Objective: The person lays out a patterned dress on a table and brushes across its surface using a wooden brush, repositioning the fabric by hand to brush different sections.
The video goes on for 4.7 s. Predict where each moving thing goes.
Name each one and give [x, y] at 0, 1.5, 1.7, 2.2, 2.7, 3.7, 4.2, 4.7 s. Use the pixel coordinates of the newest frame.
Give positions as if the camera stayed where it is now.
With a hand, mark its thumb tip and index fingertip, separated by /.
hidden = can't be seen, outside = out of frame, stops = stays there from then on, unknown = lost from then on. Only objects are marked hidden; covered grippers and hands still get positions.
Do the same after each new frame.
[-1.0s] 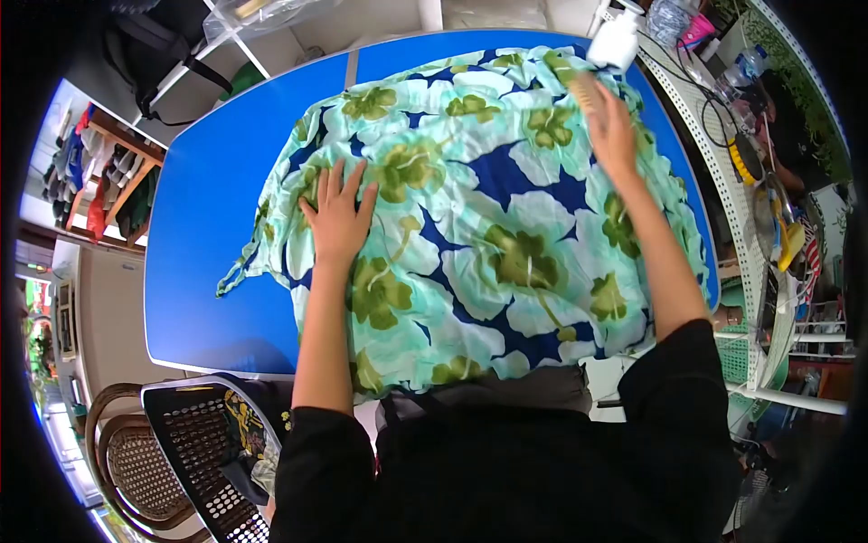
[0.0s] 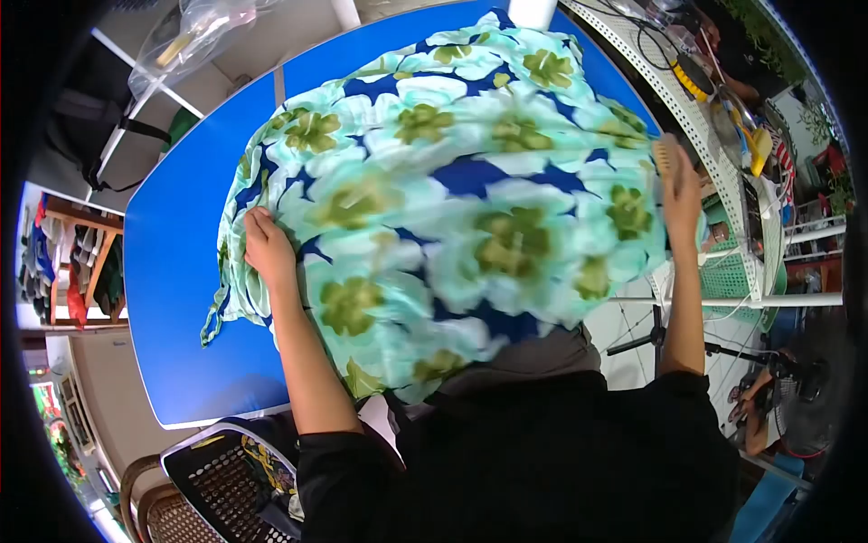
green and blue floral dress: [454, 210] [404, 180] [404, 190] [403, 180] [448, 171] [435, 177] [445, 199] [429, 184]
wooden brush: [665, 160] [294, 251] [290, 231] [485, 166] [640, 154] [582, 84] [710, 235] [667, 173]
left hand: [258, 212]/[267, 213] [243, 298]/[236, 274] [287, 320]/[264, 302] [264, 335]/[258, 308] [400, 289]/[395, 260] [255, 309]/[243, 304] [258, 310]/[242, 306] [265, 308]/[250, 303]
right hand: [667, 173]/[677, 149] [329, 242]/[294, 229] [315, 236]/[281, 228] [511, 189]/[493, 153] [646, 166]/[652, 145] [589, 95]/[589, 71] [699, 242]/[713, 225] [665, 197]/[675, 168]

